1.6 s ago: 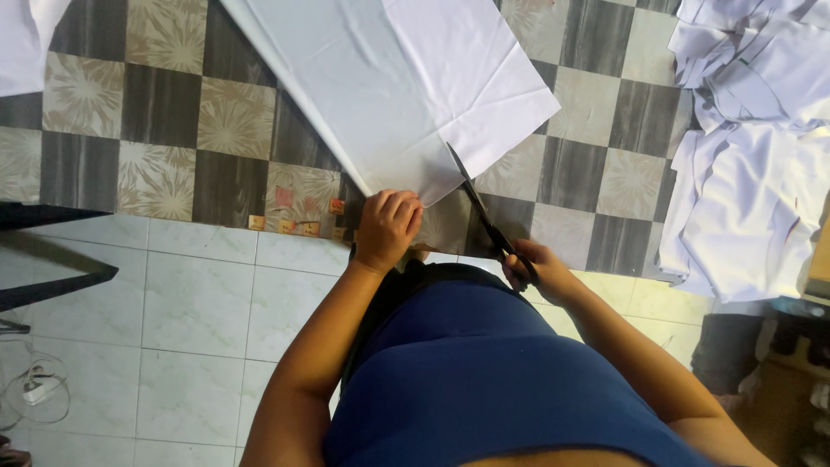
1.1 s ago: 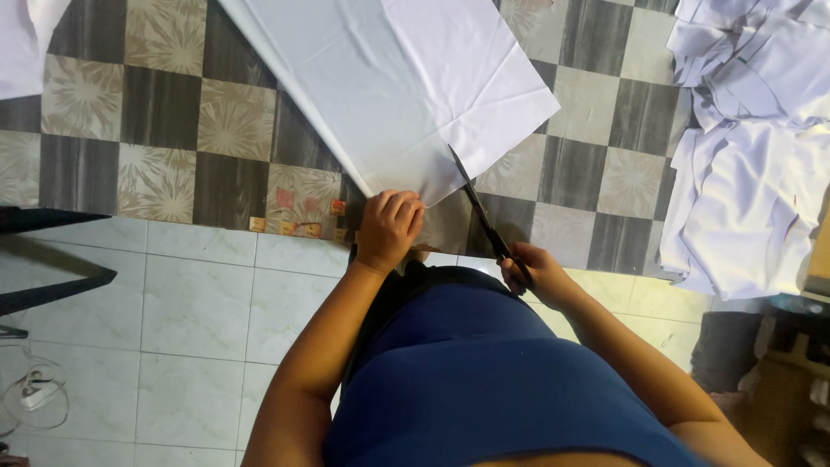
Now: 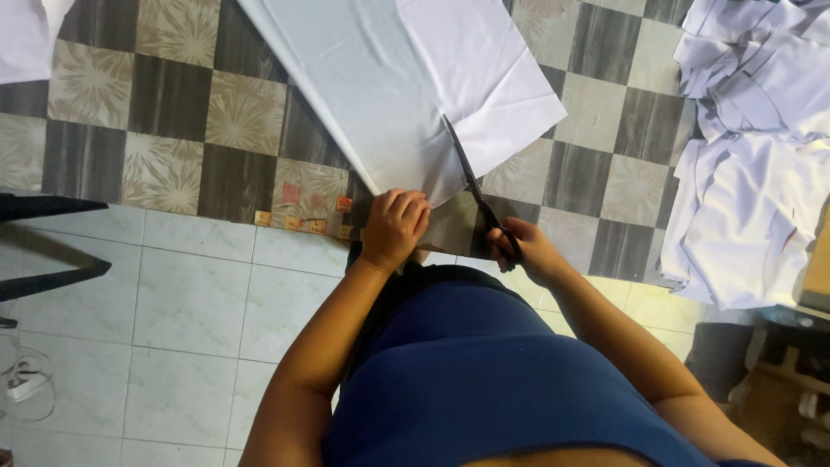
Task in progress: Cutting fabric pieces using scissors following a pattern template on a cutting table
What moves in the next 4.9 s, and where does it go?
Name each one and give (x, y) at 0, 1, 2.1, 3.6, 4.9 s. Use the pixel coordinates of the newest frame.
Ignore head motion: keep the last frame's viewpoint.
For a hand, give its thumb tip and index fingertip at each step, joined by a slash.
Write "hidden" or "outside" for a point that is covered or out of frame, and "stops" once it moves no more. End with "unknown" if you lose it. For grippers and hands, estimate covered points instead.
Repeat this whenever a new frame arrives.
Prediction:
large black scissors: (481, 200) (469, 179) (458, 154) (445, 123) (430, 87)
left hand: (429, 207)/(426, 207) (428, 208)/(425, 207) (368, 187)/(349, 146) (365, 182)/(346, 138) (364, 182)/(345, 136)
right hand: (489, 228)/(492, 239) (472, 204)/(477, 215) (461, 178)/(466, 192) (443, 152)/(453, 166) (434, 114)/(443, 133)

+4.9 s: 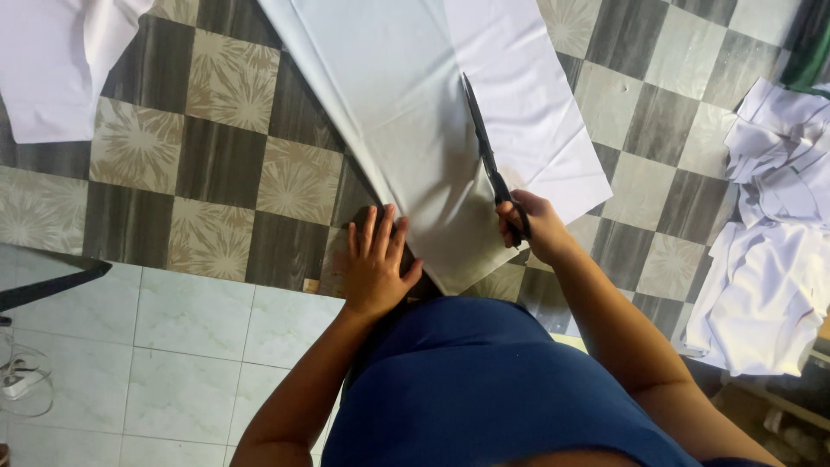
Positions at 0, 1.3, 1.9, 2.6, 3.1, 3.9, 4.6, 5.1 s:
large black scissors: (493, 169) (478, 121) (473, 117) (462, 87) (461, 72) (456, 45) (496, 44) (585, 178)
white fabric strip: (524, 101) (524, 101) (524, 101) (524, 101) (524, 101) (524, 101) (524, 101) (550, 113)
right hand: (497, 200)/(500, 212) (481, 146)/(484, 165) (471, 142)/(477, 160) (459, 109)/(464, 133) (460, 88)/(464, 114) (453, 58)/(459, 86) (483, 108)/(507, 94) (598, 235)/(622, 200)

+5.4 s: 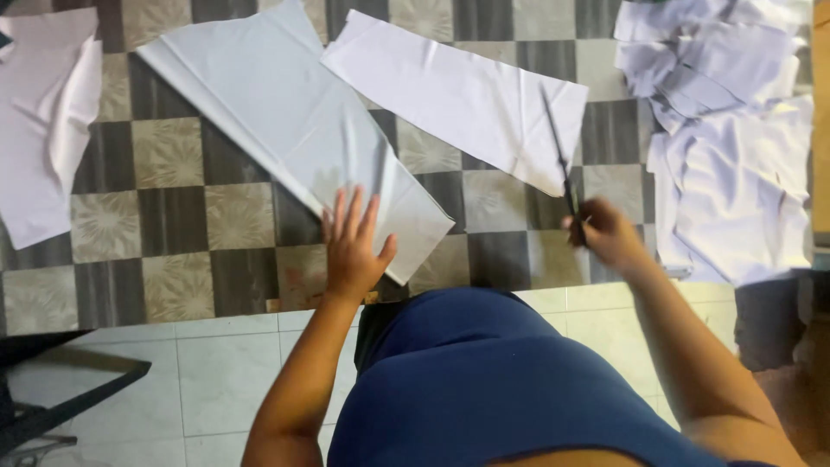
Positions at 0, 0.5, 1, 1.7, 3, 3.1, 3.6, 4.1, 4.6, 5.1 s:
large black scissors: (564, 169) (522, 243) (501, 214) (498, 214) (508, 171) (512, 158) (546, 130) (524, 115) (541, 197) (543, 239)
white fabric strip: (456, 99) (456, 99) (460, 88) (452, 86) (452, 86) (452, 86) (432, 70) (436, 61) (486, 67) (480, 48)
small white fabric offcut: hidden hidden hidden hidden hidden hidden (557, 107) (601, 113) stops
left hand: (394, 235)/(376, 197) (448, 162)/(458, 125) (445, 160)/(451, 126) (445, 159)/(448, 123) (445, 158)/(448, 122) (445, 158)/(447, 122) (443, 158)/(446, 121) (442, 159)/(445, 129) stops
right hand: (567, 220)/(572, 212) (521, 280)/(517, 290) (493, 228)/(487, 242) (495, 230)/(482, 246) (496, 182)/(495, 206) (506, 166)/(498, 190) (526, 136)/(524, 162) (509, 164)/(533, 154) (534, 222)/(532, 232) (539, 263)/(531, 277)

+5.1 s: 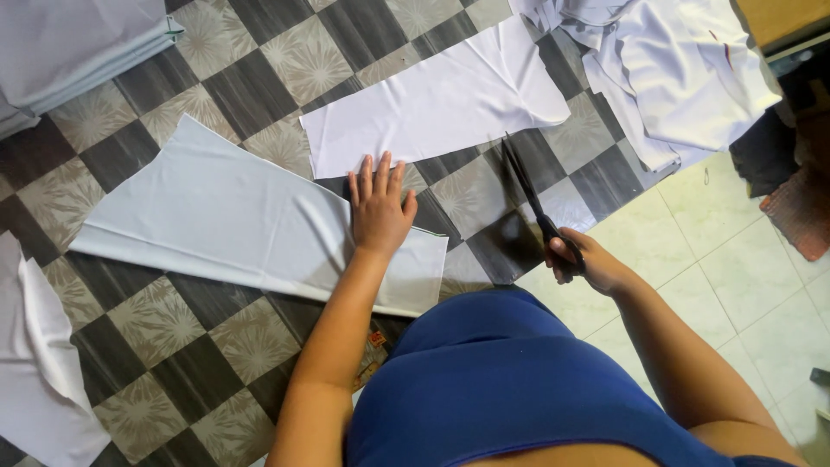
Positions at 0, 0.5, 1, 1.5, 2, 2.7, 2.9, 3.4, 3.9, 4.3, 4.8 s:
large black scissors: (541, 214) (512, 192) (508, 186) (490, 152) (488, 151) (476, 123) (472, 115) (480, 224) (453, 221) (441, 207) (447, 223)
right hand: (550, 239)/(549, 253) (521, 212)/(523, 224) (515, 207)/(522, 221) (498, 171)/(505, 189) (489, 171)/(499, 188) (479, 136)/(487, 158) (468, 131)/(482, 147) (497, 242)/(500, 255) (465, 241)/(467, 253) (447, 229)/(452, 240) (454, 244)/(462, 254)

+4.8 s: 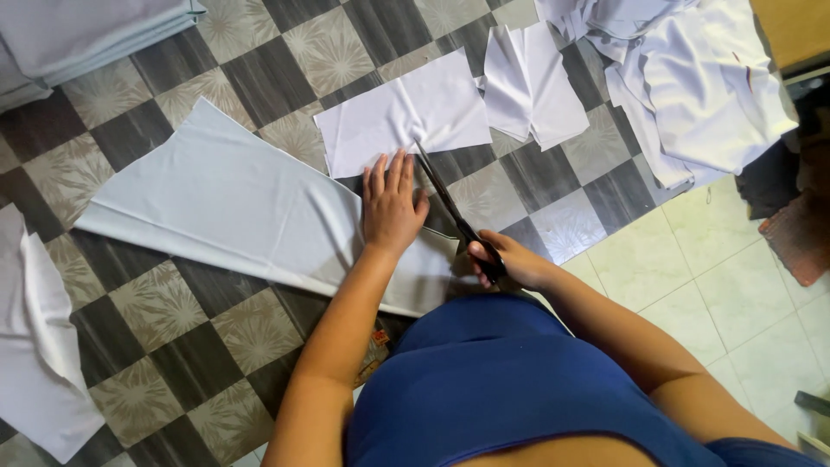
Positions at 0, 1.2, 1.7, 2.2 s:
large black scissors: (460, 223) (448, 194) (431, 167) (425, 138)
white fabric strip: (402, 117) (404, 117) (400, 120) (377, 130)
right hand: (466, 245)/(472, 255) (453, 219)/(461, 231) (434, 194)/(445, 202) (422, 163)/(438, 176)

